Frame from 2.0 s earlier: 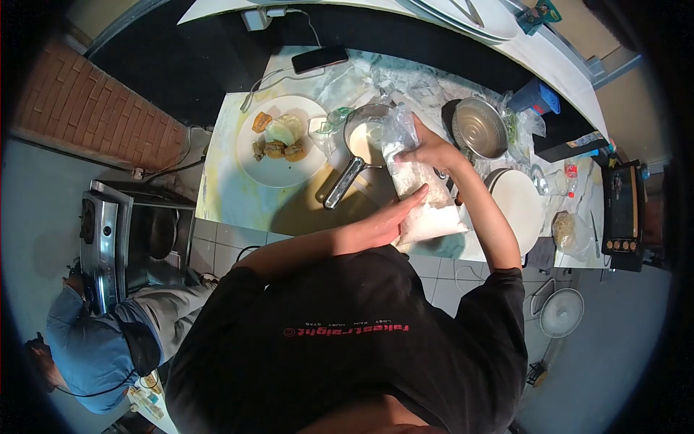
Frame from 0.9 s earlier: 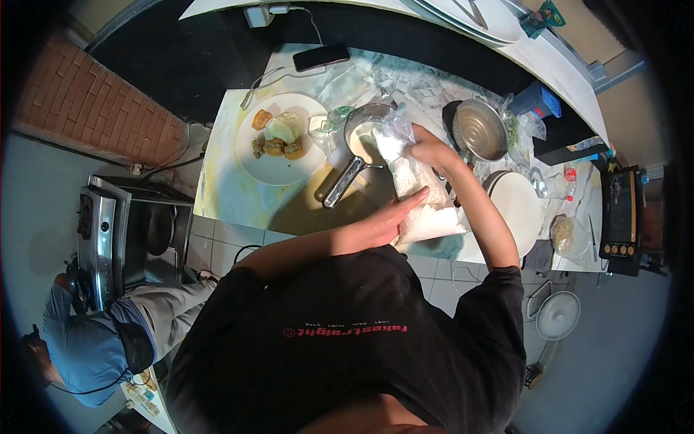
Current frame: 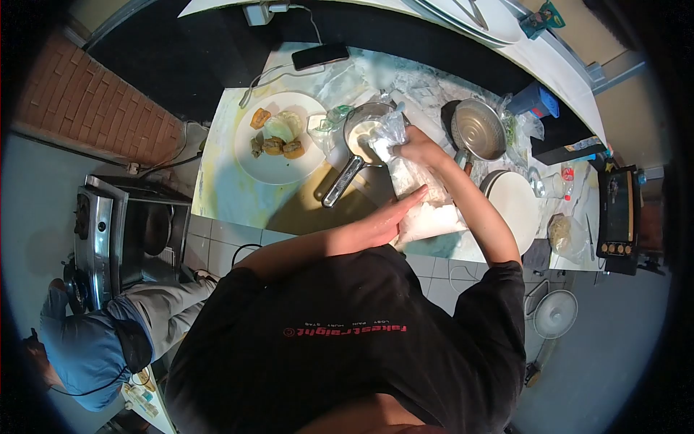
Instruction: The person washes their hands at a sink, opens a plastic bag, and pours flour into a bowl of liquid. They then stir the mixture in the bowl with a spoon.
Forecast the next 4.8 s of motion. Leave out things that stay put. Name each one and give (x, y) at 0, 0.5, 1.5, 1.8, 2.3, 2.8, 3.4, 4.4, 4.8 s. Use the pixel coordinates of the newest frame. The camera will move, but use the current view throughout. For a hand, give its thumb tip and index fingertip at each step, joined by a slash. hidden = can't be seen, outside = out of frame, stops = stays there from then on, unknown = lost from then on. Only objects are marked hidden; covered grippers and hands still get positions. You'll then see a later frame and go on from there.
clear plastic bag of flour: (419, 184) (419, 185) (420, 184) (420, 183) (422, 184) (427, 188) (428, 187) (412, 174) (406, 165)
right hand: (385, 150)/(384, 142) (389, 147)/(393, 137) (388, 148)/(391, 139) (387, 147)/(389, 137) (391, 146)/(393, 136) (394, 152)/(396, 143) (396, 149)/(399, 137) (416, 124)/(411, 130) (431, 136)/(420, 131)

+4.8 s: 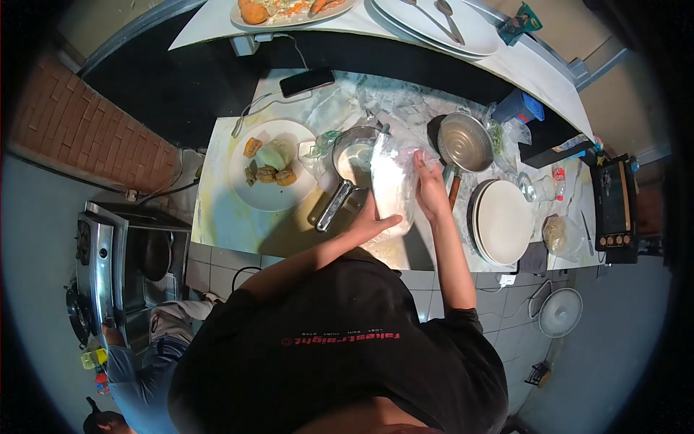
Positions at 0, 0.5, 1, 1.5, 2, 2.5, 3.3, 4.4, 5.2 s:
clear plastic bag of flour: (394, 186) (387, 195) (388, 193) (388, 193) (388, 196) (389, 195) (392, 201) (406, 211) (481, 173)
left hand: (402, 218)/(383, 182) (373, 180)/(361, 162) (371, 150)/(376, 147) (379, 154)/(376, 143) (374, 152)/(372, 146) (372, 144)/(370, 139) (387, 167)/(384, 166) (444, 193)/(446, 184) (348, 186)/(350, 178)
right hand: (415, 156)/(404, 152) (419, 158)/(408, 152) (414, 156)/(403, 151) (413, 160)/(412, 152) (414, 168)/(412, 158) (418, 173)/(411, 166) (424, 177)/(416, 172) (413, 191)/(417, 180) (508, 151)/(503, 142)

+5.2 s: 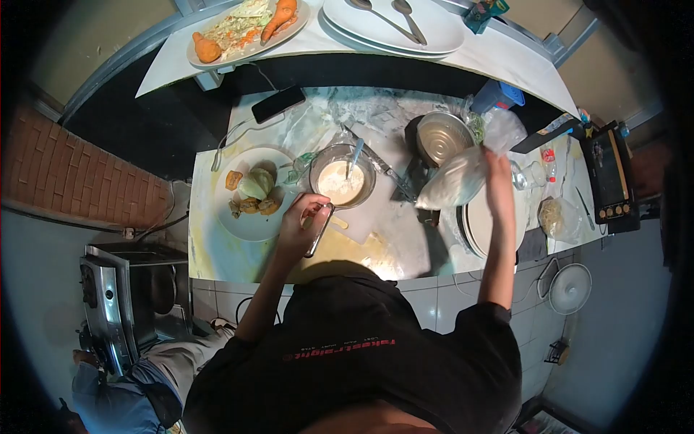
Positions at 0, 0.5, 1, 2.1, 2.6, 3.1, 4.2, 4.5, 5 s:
clear plastic bag of flour: (461, 176) (485, 118) (465, 100) (445, 102) (442, 96) stops
metal spoon: (355, 157) (355, 157) (355, 157) (355, 157) (355, 157) (354, 156) (364, 185) (356, 179) (356, 178)
left hand: (326, 212)/(326, 202) (318, 201)/(319, 195) (323, 196)/(324, 191) (313, 188)/(315, 183) (293, 198)/(291, 196) (331, 217)/(333, 217) (340, 224)/(336, 223) (339, 225)/(335, 217) (336, 226)/(331, 220)
right hand: (487, 150)/(481, 140) (504, 98)/(501, 101) (490, 82)/(486, 80) (446, 75)/(456, 64) (464, 105)/(468, 98) (362, 150)/(358, 133) (385, 200)/(379, 187) (369, 193)/(366, 179) (367, 189)/(363, 179)

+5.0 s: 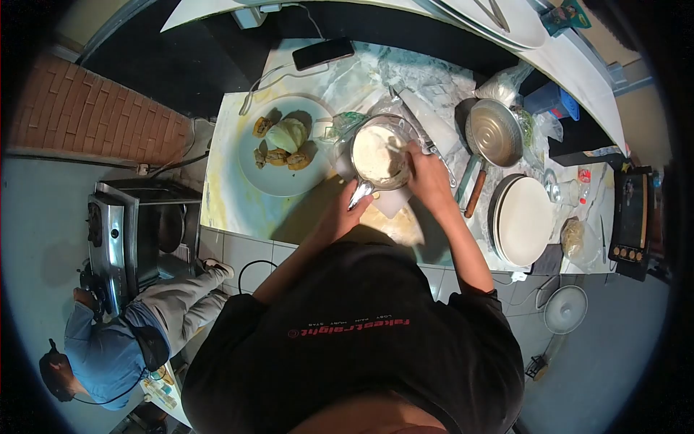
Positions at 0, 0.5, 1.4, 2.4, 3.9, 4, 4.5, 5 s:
metal spoon: (400, 150) (401, 151) (389, 152) (401, 151) (395, 168) (393, 153) (396, 148) (406, 147)
right hand: (410, 165)/(409, 153) (410, 164)/(410, 156) (401, 163)/(403, 155) (411, 157)/(412, 154) (408, 171)/(410, 173) (406, 160)/(407, 163) (407, 157)/(410, 157) (415, 158)/(416, 157)

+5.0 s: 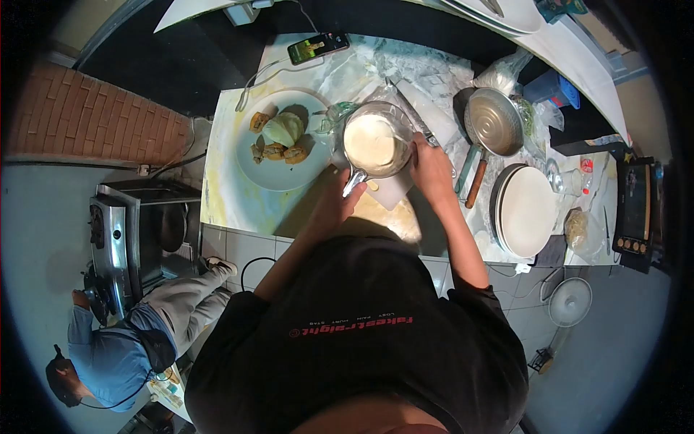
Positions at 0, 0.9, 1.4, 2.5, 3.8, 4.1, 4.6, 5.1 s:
metal spoon: (403, 138) (408, 152) (403, 136) (404, 133) (396, 167) (404, 153) (405, 154) (399, 160)
right hand: (413, 148)/(414, 147) (416, 157)/(416, 156) (422, 159)/(416, 137) (426, 152)/(416, 134) (410, 179)/(409, 169) (414, 162)/(418, 156) (416, 164)/(421, 159) (405, 161)/(413, 161)

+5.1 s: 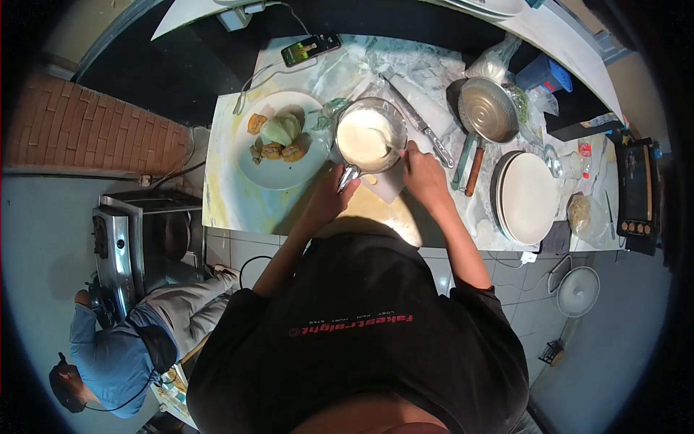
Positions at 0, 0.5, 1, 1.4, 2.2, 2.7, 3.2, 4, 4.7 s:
metal spoon: (394, 148) (394, 139) (394, 139) (394, 139) (379, 151) (392, 168) (395, 158) (382, 155) (385, 170)
right hand: (402, 152)/(410, 152) (451, 132)/(436, 141) (430, 159)/(436, 166) (422, 164)/(444, 152) (390, 148)/(397, 155) (402, 173)/(404, 183) (403, 162)/(406, 170) (393, 162)/(394, 169) (400, 169)/(399, 178)

